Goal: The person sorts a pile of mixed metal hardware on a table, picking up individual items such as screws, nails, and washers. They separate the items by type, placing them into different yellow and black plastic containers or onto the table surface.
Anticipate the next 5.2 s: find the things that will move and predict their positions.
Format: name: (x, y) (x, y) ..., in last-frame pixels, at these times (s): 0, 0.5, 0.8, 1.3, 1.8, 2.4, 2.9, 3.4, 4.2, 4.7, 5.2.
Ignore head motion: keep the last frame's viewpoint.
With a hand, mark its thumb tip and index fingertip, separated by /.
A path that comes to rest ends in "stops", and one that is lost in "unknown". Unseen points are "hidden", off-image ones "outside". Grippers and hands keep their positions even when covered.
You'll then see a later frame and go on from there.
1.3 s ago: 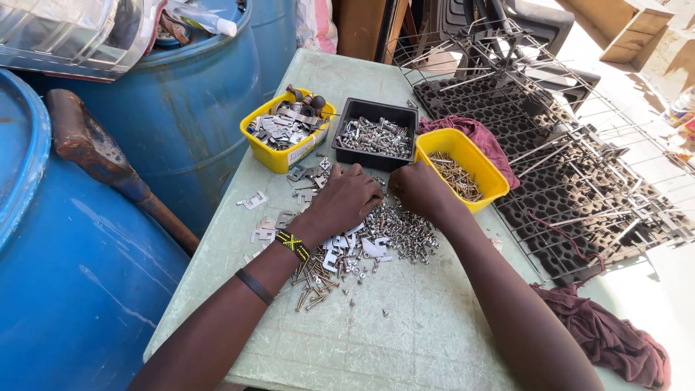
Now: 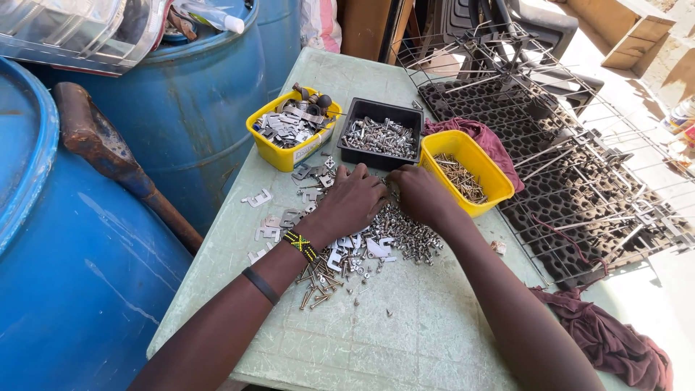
right hand: (404, 194)/(388, 184) (410, 194)/(393, 184) (407, 191)/(403, 192) (402, 193)/(399, 191) (402, 195)/(394, 191) (397, 169)/(405, 170) (415, 177)/(406, 169) (418, 193)/(409, 181) (416, 198)/(415, 183) (425, 210)/(409, 193) (440, 210)/(433, 202)

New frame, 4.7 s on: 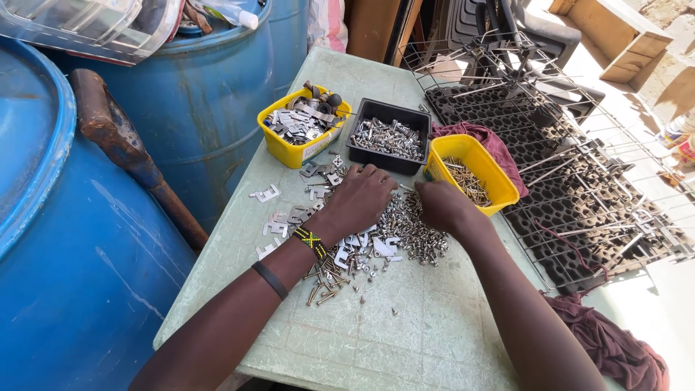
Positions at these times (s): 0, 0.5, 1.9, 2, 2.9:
right hand: (431, 211)/(415, 194) (446, 211)/(439, 203) (411, 205)/(403, 196) (409, 204)/(403, 198) (404, 203)/(403, 200)

